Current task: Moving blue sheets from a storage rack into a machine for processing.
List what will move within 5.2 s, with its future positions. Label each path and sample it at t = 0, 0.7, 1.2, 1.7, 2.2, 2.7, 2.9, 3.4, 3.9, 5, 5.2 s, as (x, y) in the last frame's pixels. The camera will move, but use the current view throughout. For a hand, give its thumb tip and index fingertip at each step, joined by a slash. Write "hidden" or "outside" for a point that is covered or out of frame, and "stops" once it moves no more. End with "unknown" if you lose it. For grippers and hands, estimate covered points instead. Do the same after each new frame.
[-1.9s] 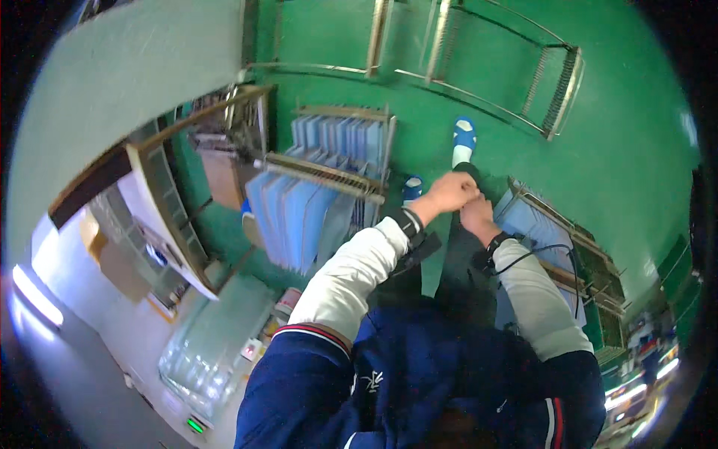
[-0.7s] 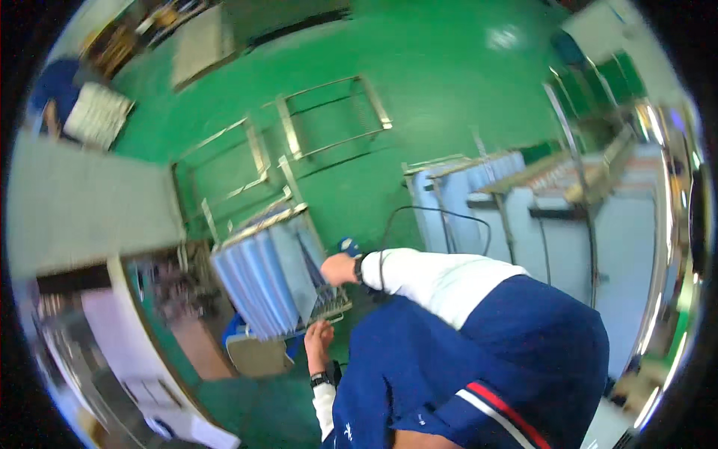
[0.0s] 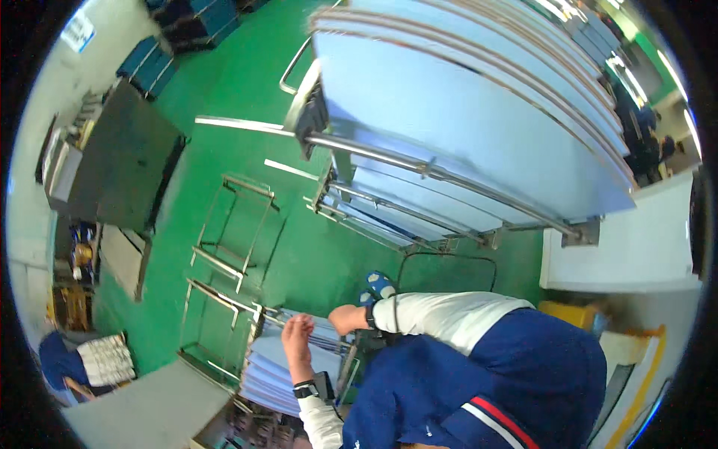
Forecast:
metal rack of blue sheets: (471, 112) (471, 112) (471, 100) (466, 91) (481, 107) (580, 232) (575, 306) (531, 392) (533, 394) stops
single blue sheet: hidden hidden hidden hidden hidden hidden hidden (555, 385) (544, 392) (542, 385) (540, 392)
left hand: (297, 319)/(302, 318) (231, 246)/(241, 255) (240, 36)/(247, 34) (331, 81)/(325, 75) (378, 103)/(373, 101) (605, 147)/(594, 146) (622, 231)/(614, 234) (570, 336)/(567, 337) (556, 340)/(551, 338) (515, 358)/(511, 353) (498, 366)/(492, 363)
right hand: (343, 330)/(342, 327) (437, 281)/(435, 285) (582, 217)/(569, 217) (589, 151)/(578, 150) (608, 198)/(598, 195) (611, 363)/(607, 357) (581, 406)/(578, 400) outside/(505, 448) (500, 440)/(498, 439) (497, 434)/(494, 433) (492, 443)/(492, 443)

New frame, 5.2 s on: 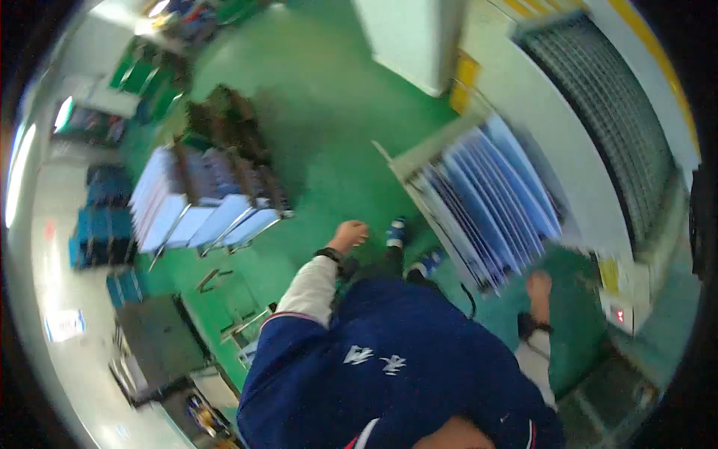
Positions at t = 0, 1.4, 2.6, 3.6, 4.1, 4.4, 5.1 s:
single blue sheet: (522, 174) (534, 163) (522, 163) (514, 160) stops
left hand: (370, 224)/(371, 226) (328, 221)/(332, 222) (335, 236)/(337, 237) (339, 238)/(341, 239) (340, 256)/(342, 257) (340, 265)/(341, 265) (330, 252)/(333, 252)
right hand: (533, 279)/(536, 277) (566, 186)/(573, 183) (547, 180)/(552, 177) (570, 166)/(550, 166) (511, 171)/(508, 173) (483, 183)/(489, 165) (477, 179)/(488, 166)

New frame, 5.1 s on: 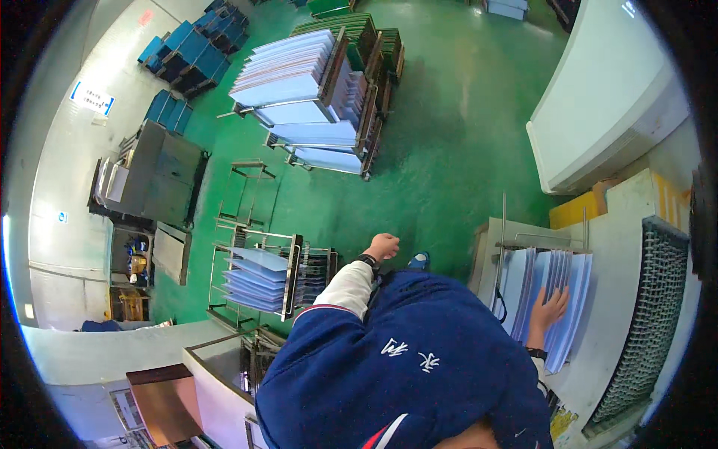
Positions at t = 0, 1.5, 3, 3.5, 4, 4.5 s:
left hand: (398, 239)/(399, 241) (388, 243)/(391, 245) (390, 243)/(391, 245) (391, 243)/(392, 247) (382, 249)/(384, 251) (378, 239)/(379, 241)

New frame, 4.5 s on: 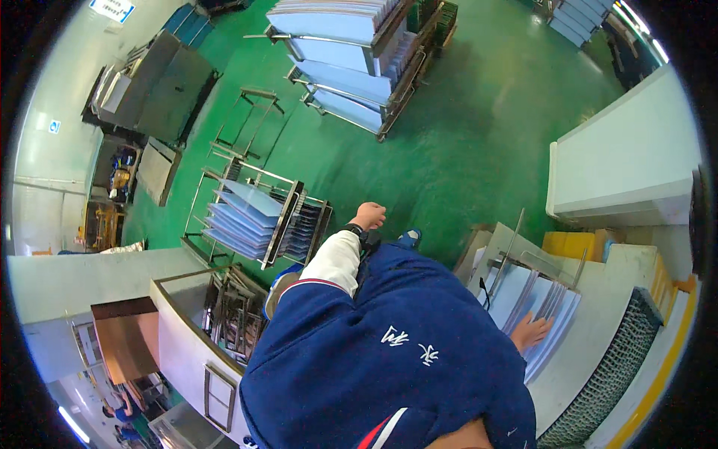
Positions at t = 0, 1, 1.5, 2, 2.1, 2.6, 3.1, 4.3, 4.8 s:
left hand: (384, 209)/(384, 211) (370, 192)/(369, 193) stops

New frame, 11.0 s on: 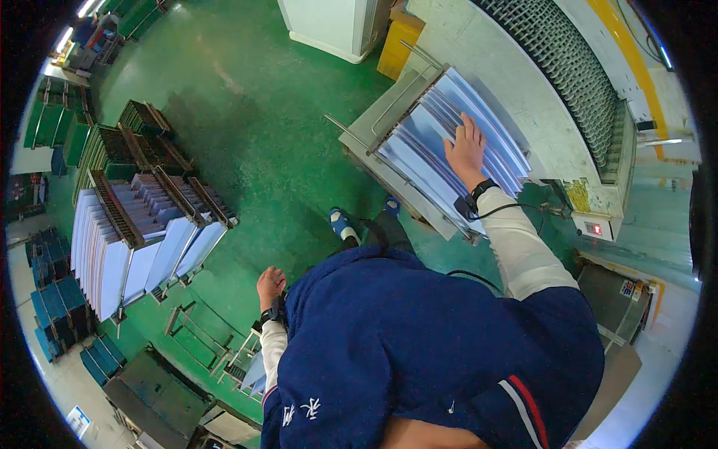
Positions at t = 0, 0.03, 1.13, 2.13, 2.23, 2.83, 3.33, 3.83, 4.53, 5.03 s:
single blue sheet: (492, 117) (492, 117) (492, 117) (492, 117) (492, 117) (492, 117) (492, 117) (492, 117) (481, 122) (477, 119)
left hand: (270, 268)/(273, 266) (270, 268)/(273, 266) (270, 267)/(273, 265) (269, 267)/(273, 266) (270, 266)/(273, 264) (281, 240)/(279, 229) (301, 189)/(300, 184) (356, 121)/(345, 128) (365, 127)/(360, 136) (363, 129)/(361, 140)
right hand: (448, 140)/(460, 130) (448, 140)/(460, 130) (448, 140)/(459, 131) (447, 140)/(459, 131) (447, 140)/(459, 130) (444, 142)/(453, 130) (439, 138)/(445, 127) (452, 128)/(460, 122) (481, 133)/(482, 131) (486, 139)/(485, 139)

